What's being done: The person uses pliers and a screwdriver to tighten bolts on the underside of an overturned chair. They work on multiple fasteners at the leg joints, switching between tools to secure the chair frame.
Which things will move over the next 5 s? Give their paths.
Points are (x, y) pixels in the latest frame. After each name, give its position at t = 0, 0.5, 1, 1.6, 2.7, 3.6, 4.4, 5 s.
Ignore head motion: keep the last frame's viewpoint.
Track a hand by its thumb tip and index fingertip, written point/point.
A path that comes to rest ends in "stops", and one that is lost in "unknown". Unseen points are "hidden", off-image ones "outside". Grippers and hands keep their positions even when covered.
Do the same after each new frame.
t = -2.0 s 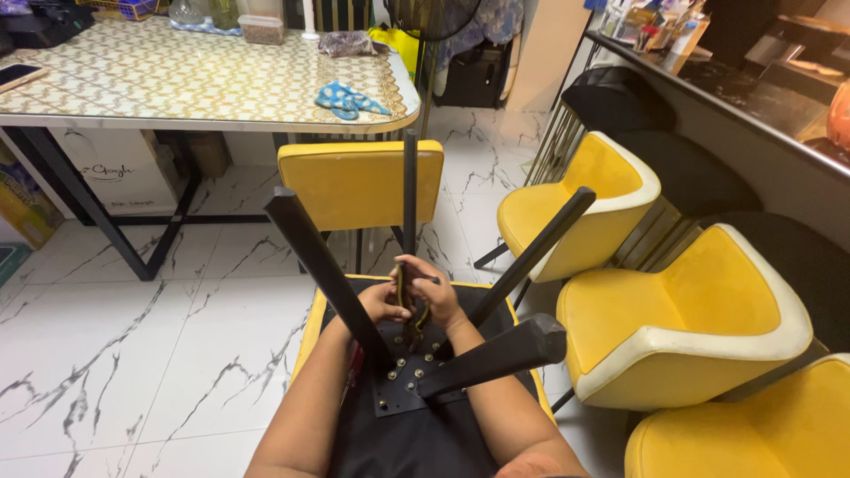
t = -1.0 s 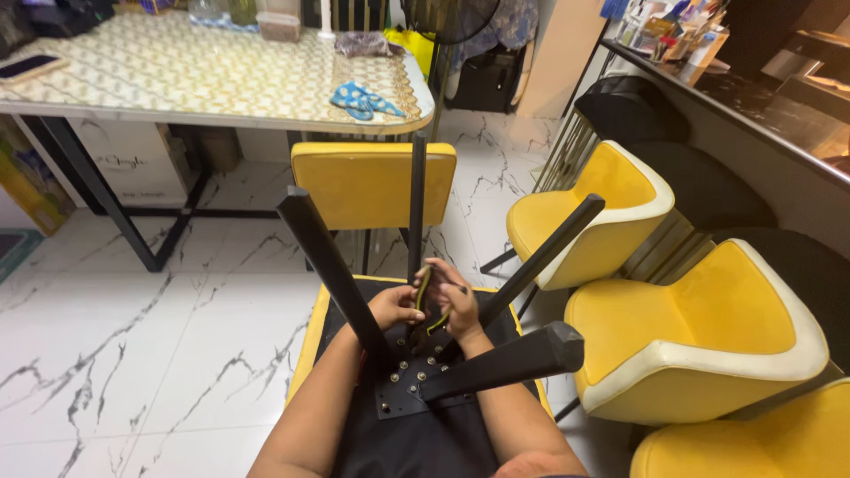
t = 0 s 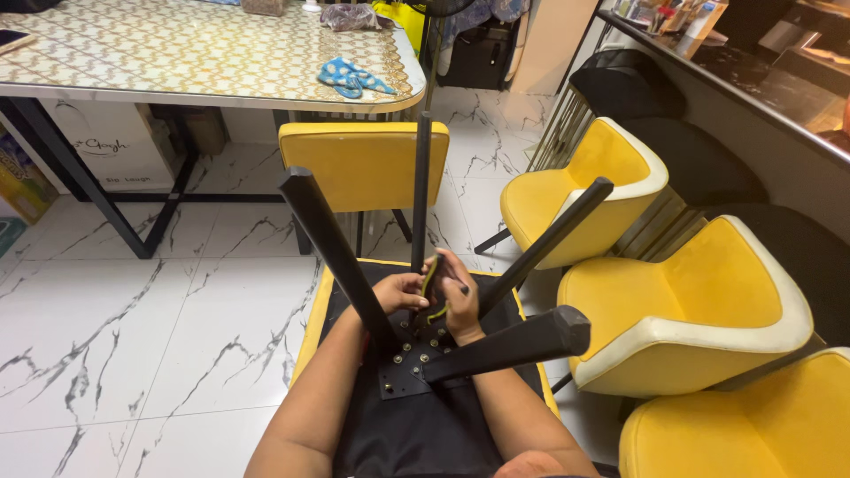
yellow and black pliers: (428, 300) (424, 296) (420, 293) (427, 303) (418, 295) (406, 286) (400, 287) (409, 290)
left hand: (424, 303)/(431, 291) (418, 301)/(424, 288) (416, 298)/(420, 283) (422, 307)/(427, 295) (414, 302)/(420, 280) (398, 293)/(404, 274) (396, 296)/(401, 278) (403, 298)/(409, 282)
right hand: (446, 279)/(438, 249) (443, 269)/(425, 246) (432, 262)/(414, 239) (445, 287)/(438, 256) (433, 268)/(414, 245) (416, 267)/(391, 238) (411, 273)/(384, 239) (420, 275)/(399, 243)

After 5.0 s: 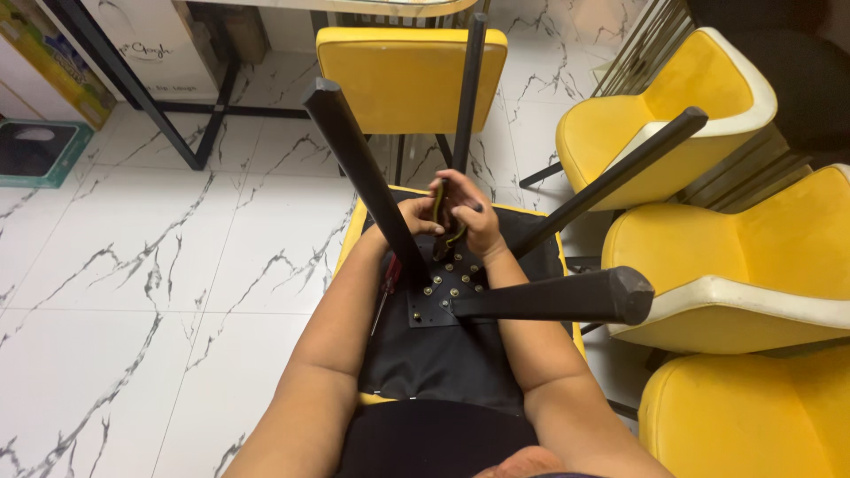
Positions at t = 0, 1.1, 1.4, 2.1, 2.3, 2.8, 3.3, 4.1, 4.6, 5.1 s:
yellow and black pliers: (445, 226) (439, 223) (442, 226) (437, 226) (428, 222) (449, 233) (427, 218) (433, 223) (440, 224) (432, 222)
left hand: (438, 232)/(447, 216) (432, 229)/(436, 216) (438, 231)/(444, 215) (435, 230)/(441, 214) (426, 227)/(431, 214) (445, 235)/(451, 222) (421, 223)/(423, 213) (426, 227)/(430, 217) (433, 227)/(439, 214) (424, 227)/(429, 213)
right hand: (458, 212)/(438, 175) (445, 200)/(424, 168) (451, 212)/(437, 173) (441, 210)/(426, 173) (425, 202)/(402, 170) (458, 221)/(452, 185) (430, 203)/(404, 161) (442, 208)/(415, 168) (441, 211)/(424, 170) (444, 211)/(415, 167)

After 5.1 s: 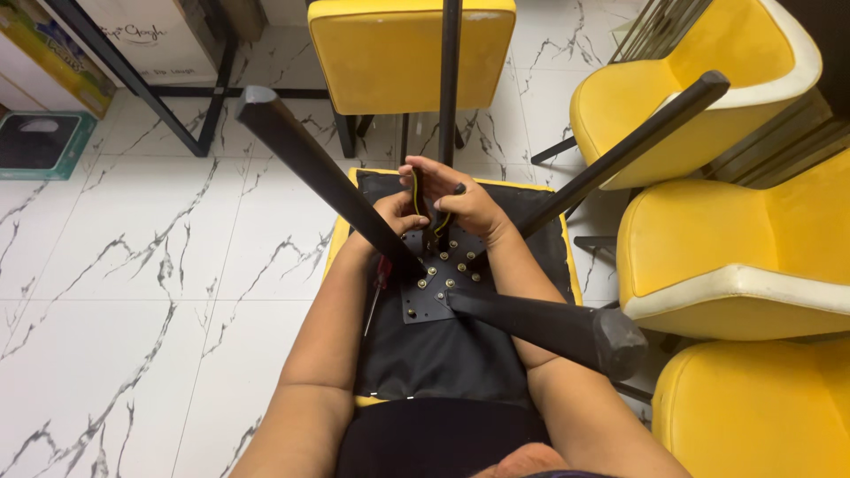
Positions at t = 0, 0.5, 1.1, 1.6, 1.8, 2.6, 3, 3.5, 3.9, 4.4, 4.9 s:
yellow and black pliers: (430, 218) (434, 215) (443, 217) (432, 216) (436, 215) (449, 218) (580, 240) (509, 347) (491, 351) stops
red-handled screwdriver: (380, 285) (380, 285) (380, 285) (380, 285) (380, 285) (380, 285) (377, 295) (373, 289) (375, 295) (549, 256) (583, 263)
left hand: (424, 221)/(429, 205) (428, 222)/(430, 205) (436, 222)/(443, 197) (428, 221)/(431, 202) (430, 222)/(437, 196) (435, 220)/(435, 203) (390, 275)/(381, 260) (376, 290)/(367, 278) (367, 298)/(376, 280) (532, 269)/(543, 246) (501, 282)/(505, 281)
right hand: (442, 207)/(409, 160) (441, 209)/(409, 160) (449, 197)/(426, 163) (431, 203)/(402, 167) (440, 200)/(417, 164) (460, 207)/(447, 160) (574, 260)/(584, 235) (421, 392)/(418, 356) (516, 324)/(510, 313) (533, 254)/(546, 230) (561, 282)/(573, 251)

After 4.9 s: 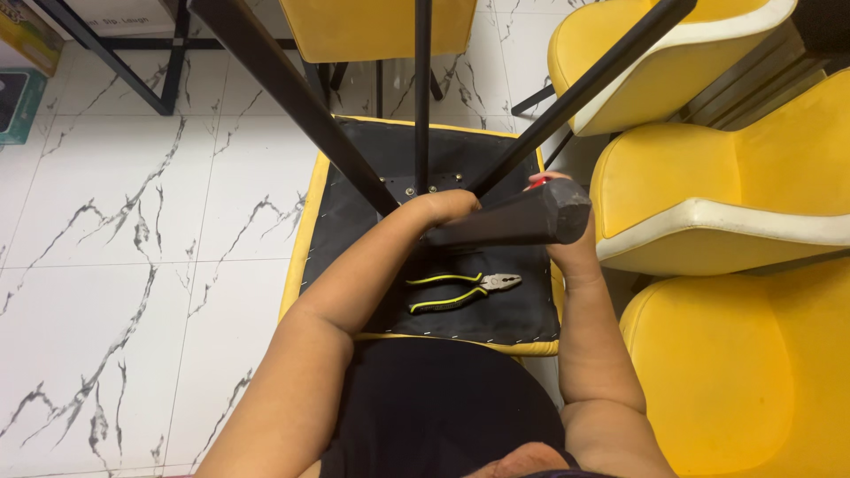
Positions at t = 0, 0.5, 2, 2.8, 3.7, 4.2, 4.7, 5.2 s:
red-handled screwdriver: (535, 186) (525, 191) (508, 202) (502, 204) (491, 207) (496, 205) (491, 211) (500, 201)
left hand: (472, 223)/(476, 222) (476, 230)/(476, 231) (482, 238)/(486, 236) (490, 232)/(486, 232) stops
right hand: (521, 212)/(532, 181) (518, 213)/(522, 185) (491, 204)/(512, 194) (484, 210)/(499, 188) (487, 192)/(508, 187) (487, 199)/(509, 195) (489, 204)/(496, 181) (492, 200)/(501, 178)

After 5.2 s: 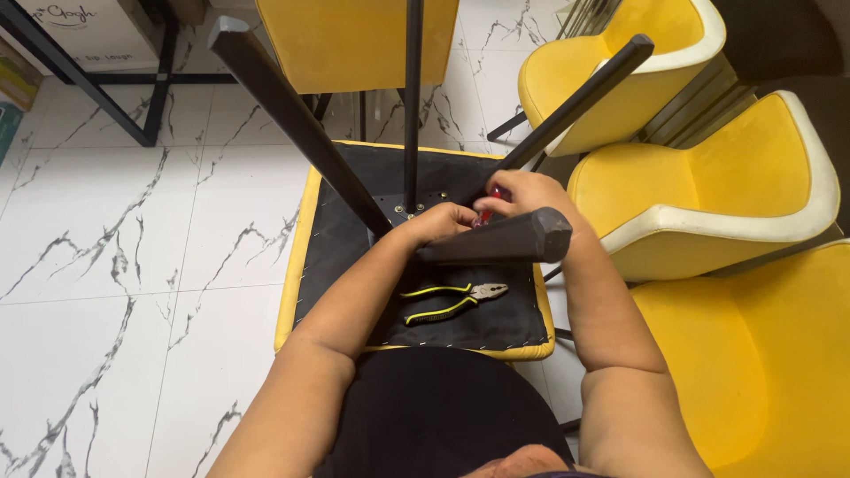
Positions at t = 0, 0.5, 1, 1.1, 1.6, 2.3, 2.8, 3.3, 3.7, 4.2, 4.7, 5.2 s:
right hand: (481, 208)/(489, 188) (482, 202)/(492, 188) (501, 182)/(497, 197) (503, 170)/(498, 190) (501, 178)/(505, 202) (492, 169)/(500, 193) (495, 162)/(497, 180) (497, 169)/(504, 195) (490, 156)/(495, 179) (488, 209)/(489, 200) (484, 201)/(500, 196) (482, 201)/(500, 195)

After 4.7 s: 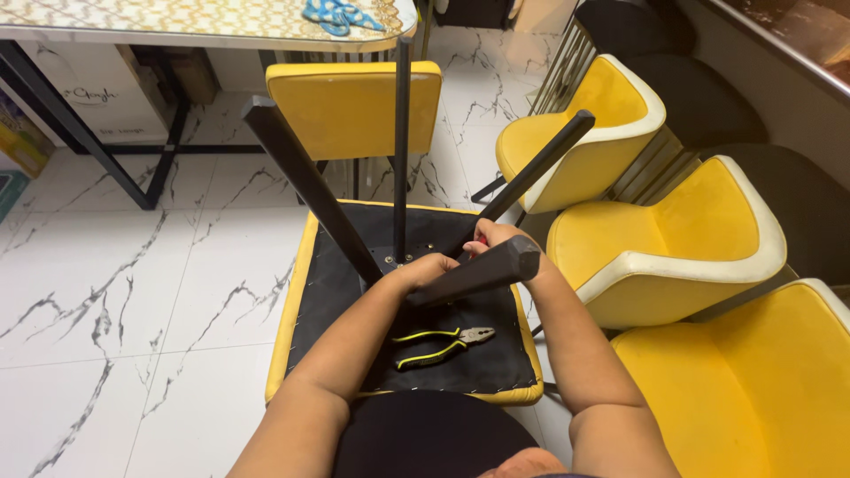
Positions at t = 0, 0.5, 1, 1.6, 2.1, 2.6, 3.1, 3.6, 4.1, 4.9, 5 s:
right hand: (468, 247)/(482, 243) (466, 247)/(482, 242) (475, 268)/(478, 261) (475, 270)/(477, 262) (476, 266)/(474, 258) (473, 255)/(470, 240) (471, 249)/(480, 243) (478, 220)/(483, 245) (465, 217)/(467, 244) (461, 218)/(468, 236) (461, 221)/(472, 241)

